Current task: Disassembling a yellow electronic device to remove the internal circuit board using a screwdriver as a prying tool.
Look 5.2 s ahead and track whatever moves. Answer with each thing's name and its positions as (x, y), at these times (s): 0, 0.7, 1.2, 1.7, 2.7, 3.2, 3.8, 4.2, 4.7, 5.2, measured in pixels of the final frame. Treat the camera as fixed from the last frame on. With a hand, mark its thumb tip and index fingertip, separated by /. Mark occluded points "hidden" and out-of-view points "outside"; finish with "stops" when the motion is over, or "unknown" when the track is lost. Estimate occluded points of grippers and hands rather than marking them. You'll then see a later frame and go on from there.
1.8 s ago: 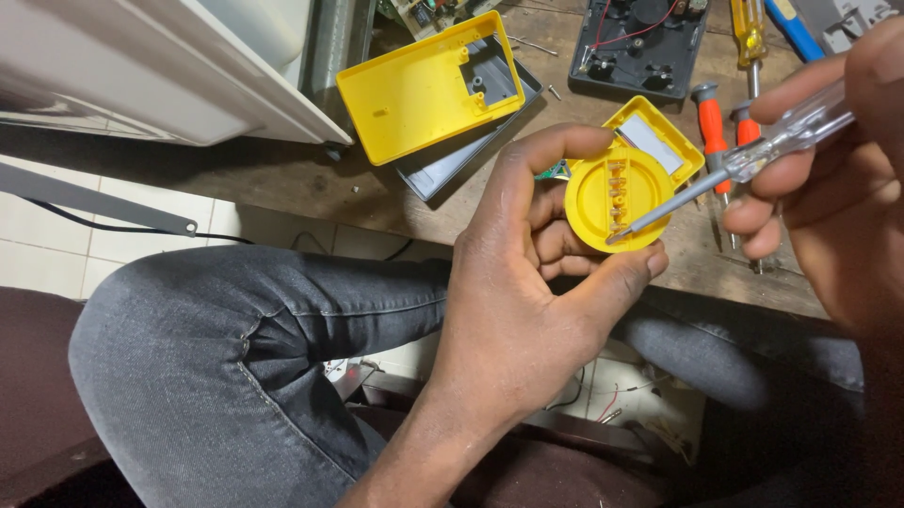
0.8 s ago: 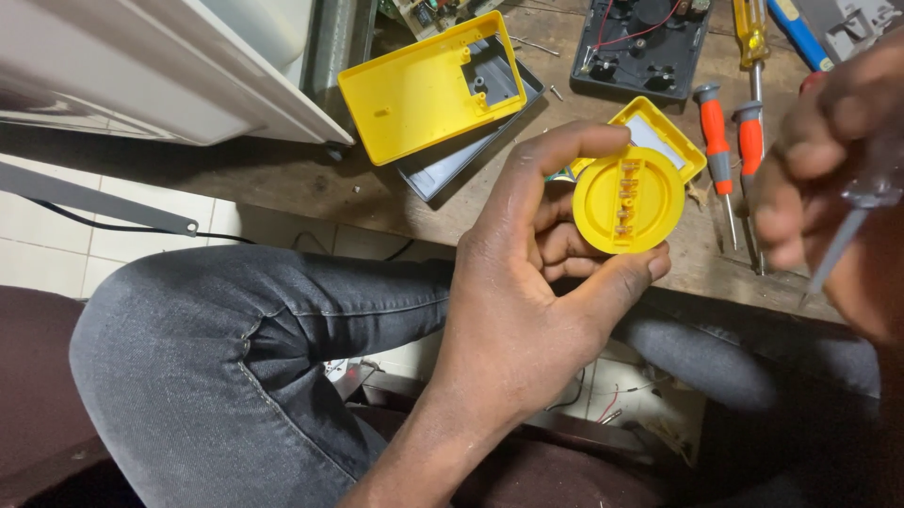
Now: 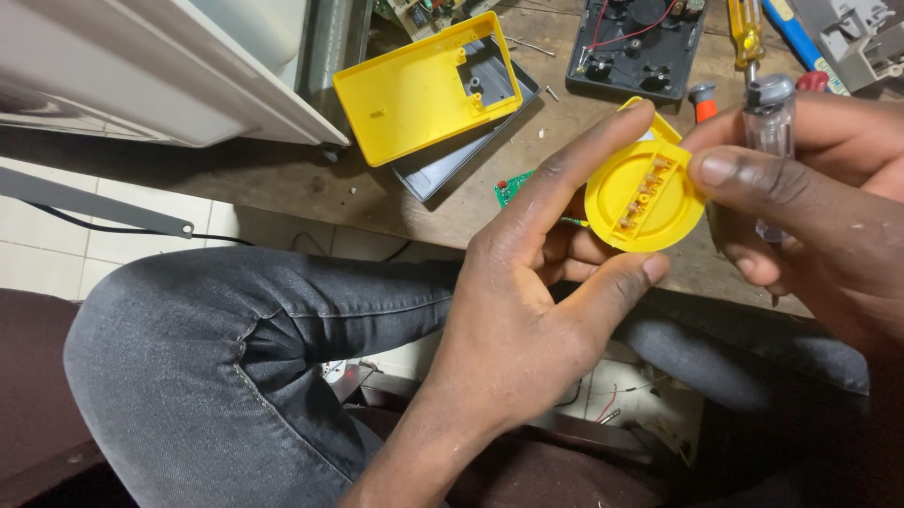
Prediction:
round yellow dial with copper contacts: (646, 196) (645, 188) (645, 192) (642, 189) (639, 193) (641, 190) (653, 197) (670, 211) (675, 214) (693, 162)
clear-handled screwdriver: (771, 176) (785, 175) (784, 176) (777, 183) (772, 185) (768, 187) (750, 186) (738, 189) (742, 190) (778, 173)
left hand: (652, 266)/(645, 117) (639, 255)/(635, 114) (629, 251)/(633, 119) (637, 255)/(631, 119) (641, 257)/(630, 127) (638, 253)/(629, 125) (640, 260)/(655, 129) (646, 270)/(670, 141) (651, 267)/(675, 144) (610, 247)/(607, 149)
right hand: (703, 160)/(679, 161) (703, 174)/(689, 183) (700, 196)/(697, 191) (695, 174)/(685, 178) (696, 172)/(686, 176) (692, 175)/(685, 172) (672, 204)/(662, 168) (649, 225)/(643, 192) (642, 228)/(665, 214) (654, 171)/(710, 151)

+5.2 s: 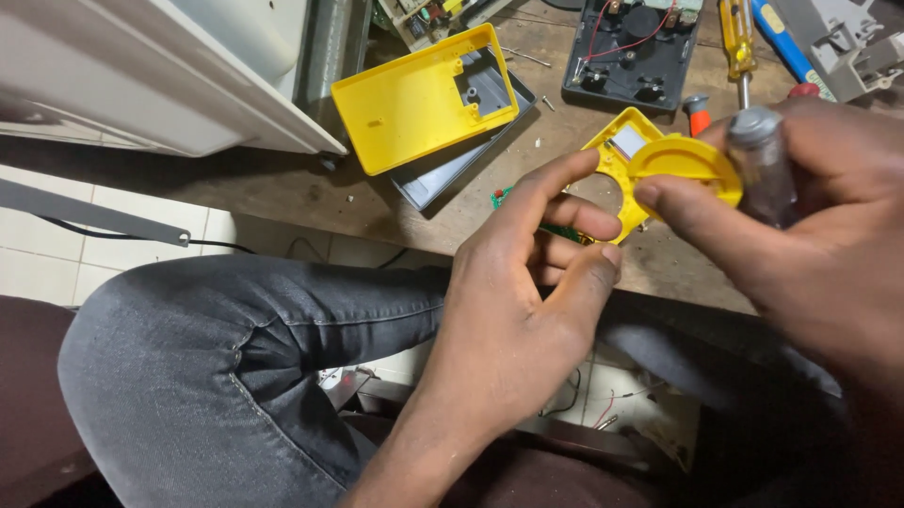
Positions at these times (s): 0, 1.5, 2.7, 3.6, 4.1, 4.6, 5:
round yellow dial with copper contacts: (685, 172) (641, 217) (653, 231) (637, 220) (628, 213) (615, 216) (612, 217)
clear-handled screwdriver: (767, 183) (717, 211) (722, 226) (841, 238) (814, 247) (764, 265) (721, 281)
left hand: (604, 257)/(600, 159) (668, 284)/(635, 144) (688, 296)/(633, 153) (675, 291)/(624, 158) (666, 273)/(612, 153) (662, 272)/(601, 167) (654, 269)/(599, 171)
right hand: (647, 180)/(701, 162) (685, 191)/(647, 200) (700, 169)/(644, 215) (867, 93)/(756, 138) (847, 233)/(865, 285) unknown

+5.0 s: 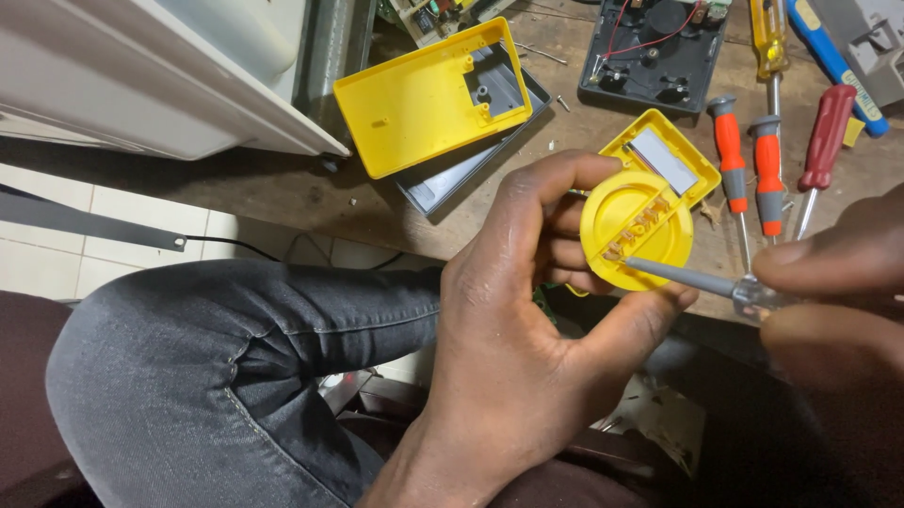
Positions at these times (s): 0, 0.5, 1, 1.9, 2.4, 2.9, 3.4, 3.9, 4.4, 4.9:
round yellow dial with copper contacts: (636, 230) (639, 229) (671, 225) (686, 237) (681, 235) (680, 235) (677, 232) (660, 214) (653, 211) (656, 226)
clear-handled screwdriver: (744, 292) (766, 297) (785, 267) (858, 157) (820, 162) (799, 172) (786, 169) (780, 171) (772, 176) (754, 178)
left hand: (682, 289)/(623, 179) (685, 288)/(625, 175) (700, 294)/(660, 158) (713, 315)/(701, 143) (708, 314)/(683, 149) (717, 319)/(673, 161) (716, 312)/(666, 161) (695, 283)/(653, 136) (682, 275)/(652, 136) (740, 304)/(643, 174)
right hand: (781, 340)/(769, 266) (773, 273)/(787, 340) unknown

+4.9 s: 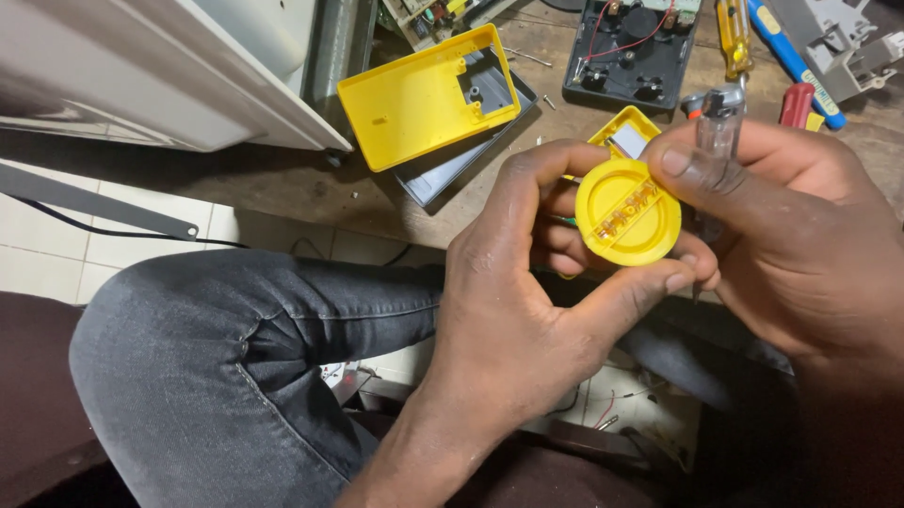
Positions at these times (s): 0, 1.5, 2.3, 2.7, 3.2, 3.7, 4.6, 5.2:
round yellow dial with copper contacts: (627, 212) (627, 222) (636, 188) (638, 202) stops
clear-handled screwdriver: (713, 169) (733, 164) (746, 173) (728, 183) (716, 188) (711, 190) (700, 199) (698, 199)
left hand: (694, 272)/(612, 164) (680, 276)/(622, 167) (598, 243)/(606, 104) (577, 252)/(618, 117) (570, 245)/(605, 120) (571, 236)/(609, 126) (554, 221)/(594, 127) (557, 227)/(584, 132)
right hand: (664, 154)/(641, 176) (686, 140)/(673, 162) (686, 159)/(667, 159) (675, 187)/(651, 169) (672, 202)/(652, 190) (667, 195)/(653, 180) (649, 199)/(646, 192) (647, 194)/(636, 182)

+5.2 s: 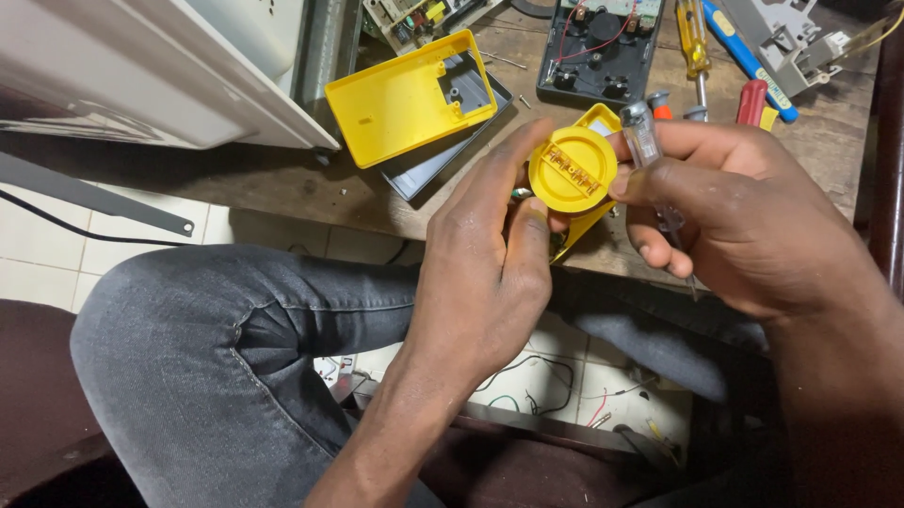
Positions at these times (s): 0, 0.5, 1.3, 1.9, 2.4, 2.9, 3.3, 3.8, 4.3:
round yellow dial with copper contacts: (573, 169) (620, 151) (817, 206) (820, 216) (829, 220) (807, 228) stops
clear-handled screwdriver: (657, 186) (701, 171) (868, 155) (856, 163) (864, 160) (900, 105) (764, 123) (617, 178) (620, 178)
green circuit board: (520, 196) (520, 196) (531, 214) (535, 214) (539, 222) (536, 227) (532, 219) (541, 210) (546, 206)
left hand: (526, 212)/(548, 125) (519, 190)/(522, 124) (537, 226)/(524, 162) (539, 224)/(524, 162) (560, 282)/(529, 159) (512, 276)/(524, 158) (524, 266)/(522, 145) (539, 260)/(526, 119) (531, 254)/(537, 129)
right hand: (611, 183)/(602, 173) (655, 154)/(648, 154) (831, 192)/(831, 171) (825, 194)/(828, 186) (835, 183)/(840, 198) (849, 147)/(857, 147) (725, 145)/(713, 125) (574, 190)/(581, 171) (578, 207)/(586, 184)

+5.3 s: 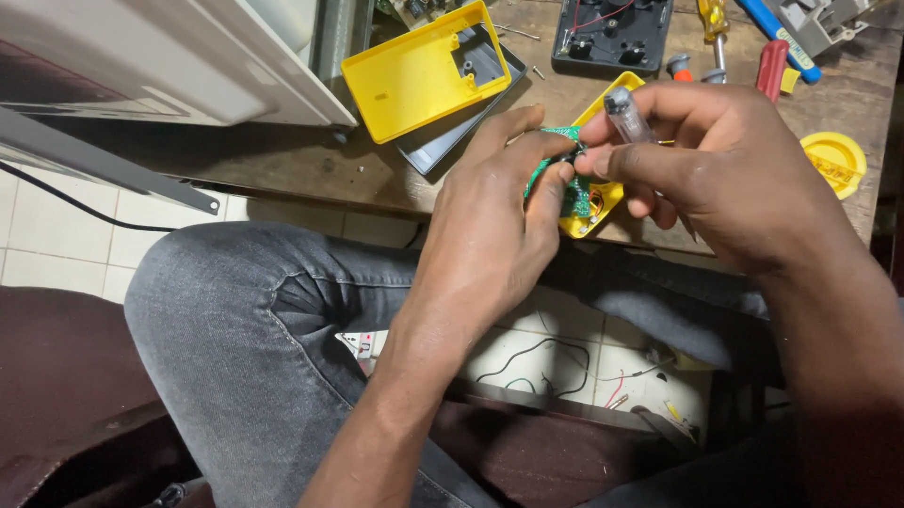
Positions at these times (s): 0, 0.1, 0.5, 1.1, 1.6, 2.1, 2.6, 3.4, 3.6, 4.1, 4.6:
clear-handled screwdriver: (644, 147) (641, 147) (643, 144) (649, 144) (670, 151) (667, 141) (646, 134) (678, 128) (687, 128) stops
green circuit board: (561, 172) (561, 172) (559, 172) (560, 171) (567, 174) (569, 169) (579, 173) (586, 169) (590, 166) stops
left hand: (554, 172)/(571, 144) (554, 169)/(567, 143) (566, 175)/(577, 139) (576, 190)/(579, 145) (567, 219)/(546, 118) (557, 204)/(541, 108) (532, 178)/(558, 105) (519, 159)/(549, 138) (538, 163)/(558, 149) (542, 220)/(562, 170) (511, 210)/(564, 156)
right hand: (585, 163)/(582, 142) (583, 166)/(584, 144) (596, 162)/(589, 141) (603, 166)/(598, 134) (647, 186)/(622, 164) (645, 162)/(630, 139) (588, 145)/(606, 132) (618, 129)/(620, 121) (629, 127)/(626, 116) (635, 114)/(634, 113) (638, 128)/(624, 114)

